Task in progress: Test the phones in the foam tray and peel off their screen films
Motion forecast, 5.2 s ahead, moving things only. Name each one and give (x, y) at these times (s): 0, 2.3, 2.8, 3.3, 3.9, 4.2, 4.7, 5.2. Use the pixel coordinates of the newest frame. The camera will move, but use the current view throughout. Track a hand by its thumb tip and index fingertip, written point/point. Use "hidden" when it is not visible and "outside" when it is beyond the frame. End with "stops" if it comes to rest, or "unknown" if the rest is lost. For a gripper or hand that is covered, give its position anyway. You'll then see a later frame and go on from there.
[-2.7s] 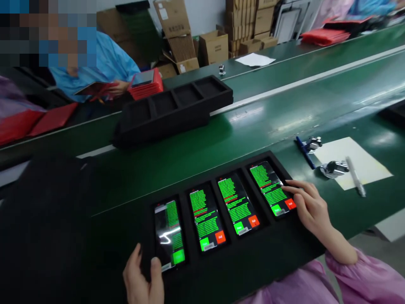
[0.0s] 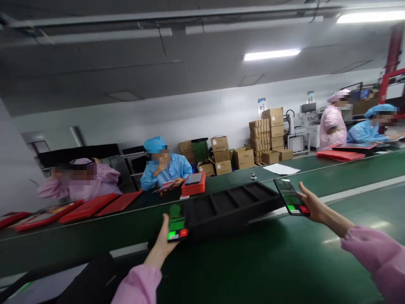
right hand: (293, 185)/(279, 188) outside unknown

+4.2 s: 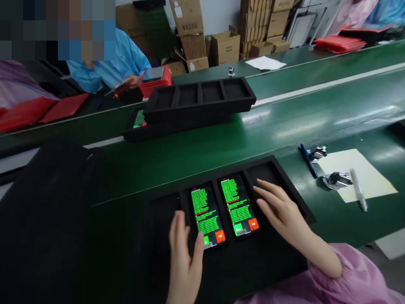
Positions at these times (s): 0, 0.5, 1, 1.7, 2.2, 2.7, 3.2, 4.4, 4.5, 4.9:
left hand: (194, 231)/(182, 212) (189, 267)/(192, 242) (195, 224)/(201, 209) (176, 244)/(174, 225) (197, 250)/(199, 230) (198, 259)/(200, 238) (202, 258)/(204, 236) (202, 257)/(204, 237) (201, 257)/(204, 237) (213, 237)/(212, 217)
right hand: (254, 205)/(246, 193) (257, 224)/(249, 218) (241, 201)/(238, 193) (252, 229)/(246, 220) (251, 228)/(246, 224) (252, 227)/(246, 223) (251, 227)/(246, 223) (254, 219)/(247, 215) (253, 219)/(248, 215) (253, 227)/(246, 221)

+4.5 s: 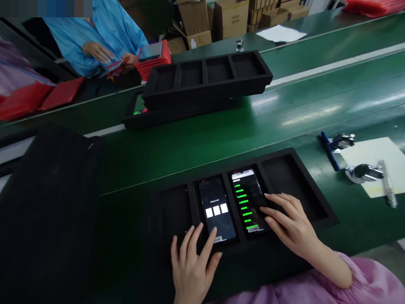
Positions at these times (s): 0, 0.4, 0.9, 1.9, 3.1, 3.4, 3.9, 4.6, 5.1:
left hand: (211, 248)/(214, 230) (224, 230)/(222, 210) (212, 252)/(214, 232) (213, 244)/(208, 225) (212, 251)/(210, 230) (209, 256)/(210, 237) (192, 229)/(194, 213) (198, 187)/(201, 185) (200, 187)/(201, 185)
right hand: (269, 214)/(262, 209) (268, 223)/(260, 216) (273, 228)/(263, 221) (273, 226)/(266, 224) (275, 226)/(267, 225) (274, 226)/(267, 226) (275, 203)/(265, 196) (247, 176)/(248, 170) (261, 230)/(255, 226)

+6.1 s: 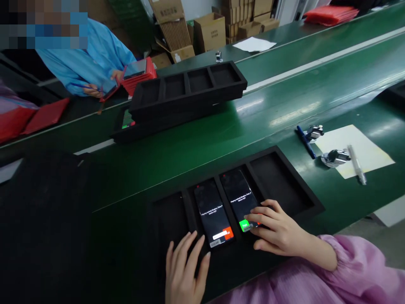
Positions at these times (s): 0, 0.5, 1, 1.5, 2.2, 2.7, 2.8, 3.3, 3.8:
left hand: (199, 253)/(201, 237) (200, 254)/(203, 240) (203, 261)/(209, 247) (204, 257)/(209, 243) (202, 251)/(202, 231) (197, 243)/(199, 224) (200, 250)/(201, 232) (208, 257)/(210, 240) (203, 206)/(202, 199)
right hand: (254, 247)/(251, 233) (256, 233)/(250, 228) (257, 225)/(252, 223) (256, 221)/(251, 219) (249, 210)/(243, 206) (231, 195)/(233, 191) (229, 192)/(231, 187) (227, 193)/(228, 188) (228, 192)/(227, 188)

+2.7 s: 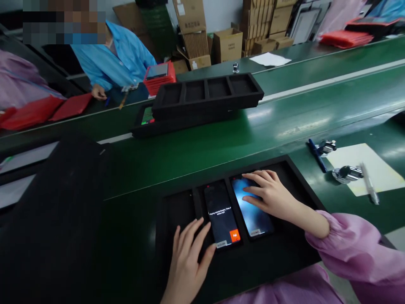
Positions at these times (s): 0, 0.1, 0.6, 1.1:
left hand: (206, 242)/(209, 223) (208, 249)/(210, 231) (216, 257)/(219, 241) (214, 206)/(212, 199)

